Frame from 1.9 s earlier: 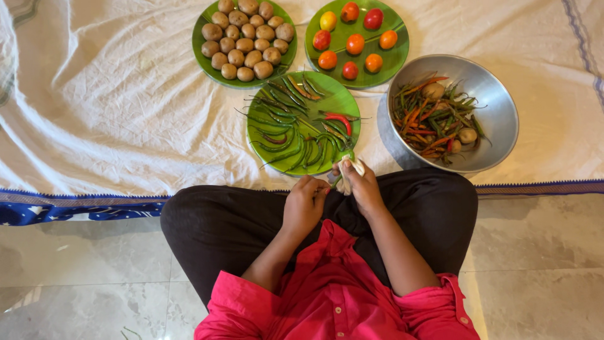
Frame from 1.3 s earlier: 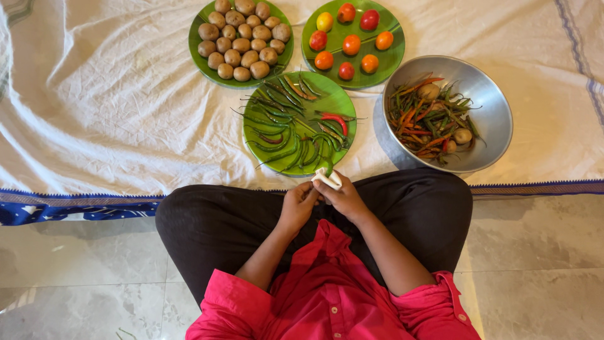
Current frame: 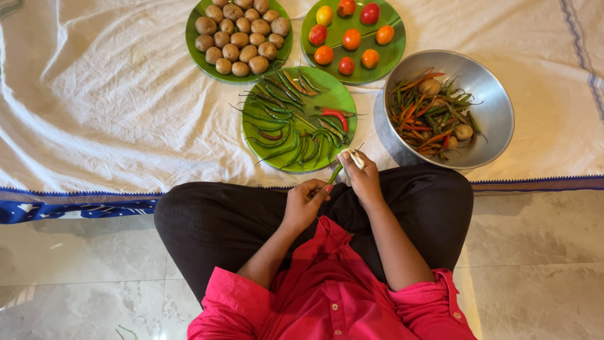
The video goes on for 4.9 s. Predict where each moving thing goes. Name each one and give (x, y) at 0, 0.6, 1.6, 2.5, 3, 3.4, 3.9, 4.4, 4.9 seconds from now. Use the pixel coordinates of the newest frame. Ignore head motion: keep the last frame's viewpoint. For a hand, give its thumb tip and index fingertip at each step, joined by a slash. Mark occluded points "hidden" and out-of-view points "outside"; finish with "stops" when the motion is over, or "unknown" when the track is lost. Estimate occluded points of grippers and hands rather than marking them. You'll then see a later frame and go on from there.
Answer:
small white cloth: (352, 160) (350, 159) (332, 174) (325, 179) (335, 171) (348, 161) (324, 177) (331, 172) (354, 160)
curved green chili: (336, 173) (334, 173) (323, 180) (316, 178) (320, 170) (295, 160) (318, 166) (330, 165) (334, 172)
left hand: (329, 188)/(329, 188) (325, 188)/(324, 190) (326, 191)/(324, 191) (317, 183)/(312, 175) (311, 180)/(306, 178) (288, 168)/(301, 172) (314, 183)/(317, 185) (322, 184)/(318, 186) (326, 187)/(321, 190)
right hand: (345, 155)/(340, 156) (345, 154)/(337, 152) (329, 164)/(319, 171) (327, 184)/(320, 165) (338, 175)/(332, 158) (341, 158)/(334, 154) (314, 180)/(305, 176) (321, 170)/(317, 170) (345, 152)/(338, 156)

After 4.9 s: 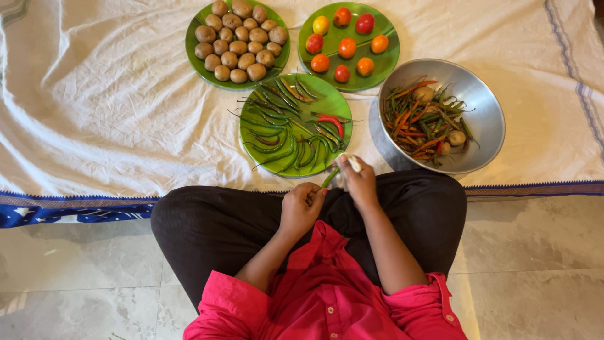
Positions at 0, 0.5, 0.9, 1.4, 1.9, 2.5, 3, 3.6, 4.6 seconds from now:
small white cloth: (351, 165) (327, 178) (324, 185) (338, 181) (356, 170) (331, 180) (323, 187) (315, 194) (304, 208)
curved green chili: (331, 176) (305, 167) (316, 167) (331, 174) (340, 184) (321, 180) (308, 183) (292, 181) (305, 113)
left hand: (324, 191)/(318, 194) (309, 184)/(318, 188) (313, 189)/(319, 194) (323, 190)/(323, 200) (328, 197)/(325, 207) (321, 195)/(320, 197) (302, 182)/(303, 180) (279, 171)/(279, 174) (311, 113)/(309, 107)
right hand: (343, 157)/(336, 161) (326, 171)/(313, 167) (316, 182)/(306, 181) (332, 173)/(325, 171) (353, 156)/(344, 158) (323, 176)/(316, 174) (311, 190)/(308, 190) (303, 196)/(298, 201) (299, 206)/(306, 208)

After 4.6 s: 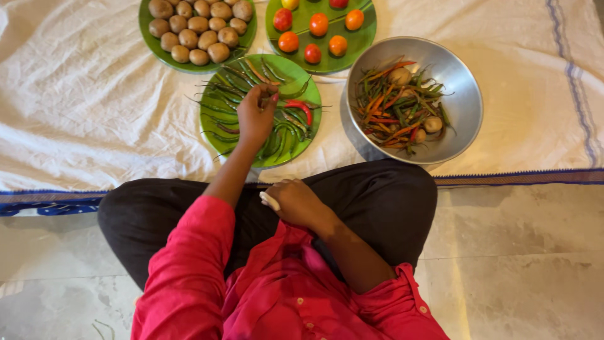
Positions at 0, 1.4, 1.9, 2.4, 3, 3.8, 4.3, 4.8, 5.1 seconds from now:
small white cloth: (270, 201) (272, 200) (271, 202) hidden hidden (271, 189) (274, 184) (285, 174) (290, 170)
curved green chili: (275, 95) (304, 97) (312, 97) (300, 99) stops
yellow-orange chili: hidden hidden hidden hidden (367, 117) (275, 161) (281, 171) (276, 182) (278, 183)
left hand: (276, 97)/(274, 90) (299, 101)/(306, 92) (315, 91)/(321, 82) (365, 118)/(364, 106) (353, 123)/(353, 118) (266, 192)/(273, 188) (266, 193)/(268, 197) (270, 189)/(275, 188) (272, 193)/(278, 194)
right hand: (263, 200)/(273, 201) (268, 198)/(273, 197) (277, 207)/(273, 198) (271, 199)/(269, 187) (279, 197)/(283, 188) (272, 185)/(261, 174) (264, 182)/(263, 183) (276, 166)/(278, 169) (286, 159)/(288, 167)

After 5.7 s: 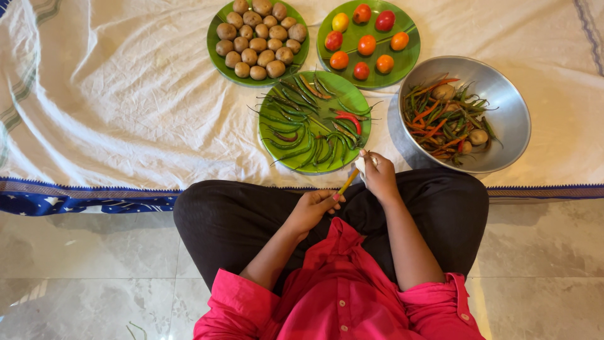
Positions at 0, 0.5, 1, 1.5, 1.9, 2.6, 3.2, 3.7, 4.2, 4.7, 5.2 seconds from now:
small white cloth: (364, 164) (368, 163) (366, 169) (335, 187) (325, 186) (334, 176) (370, 162) (330, 181) (347, 171) (359, 166) (330, 188)
yellow-orange chili: (349, 180) (348, 180) (331, 167) (329, 167) (331, 168) (335, 182) (334, 179) (334, 169) (338, 179) (326, 169) (332, 173)
left hand: (337, 196)/(343, 201) (332, 194)/(340, 201) (324, 191)/(332, 190) (325, 191)/(328, 189) (324, 197)/(321, 188) (328, 198)/(323, 196) (326, 196)/(324, 195) (324, 195)/(321, 197) (328, 197)/(324, 195) (318, 189)/(320, 189) (321, 195)/(326, 199)
right hand: (361, 151)/(360, 163) (367, 148)/(366, 162) (381, 146)/(365, 152) (356, 174)/(334, 163) (324, 191)/(319, 172) (331, 171)/(328, 170) (379, 146)/(369, 144) (325, 181)/(322, 173) (342, 166)/(341, 163) (362, 153)/(351, 150) (327, 180)/(322, 182)

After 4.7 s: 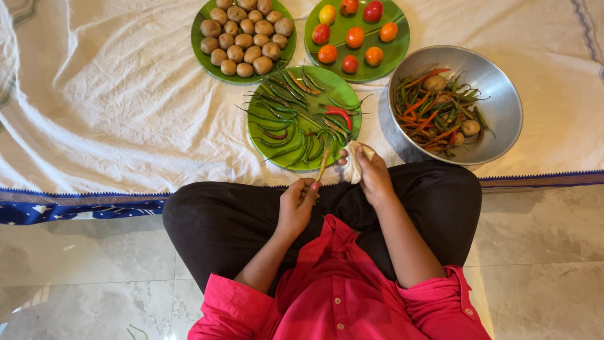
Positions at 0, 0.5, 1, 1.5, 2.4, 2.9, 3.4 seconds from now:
small white cloth: (356, 161) (328, 184) (343, 171) (334, 179) (348, 176) stops
yellow-orange chili: (323, 165) (329, 169) (331, 178) (323, 158) (359, 104) (349, 104) (346, 103)
left hand: (315, 185)/(317, 185) (318, 191)/(324, 195) (315, 187)/(326, 183) (328, 169)/(319, 164) (350, 105)/(350, 104) (342, 106)/(340, 106) (336, 98)/(339, 98)
right hand: (359, 147)/(348, 145) (324, 176)/(319, 179) (340, 162)/(333, 162) (329, 168)/(323, 166) (340, 175)/(339, 165) (337, 175)/(338, 166) (336, 177)/(336, 169)

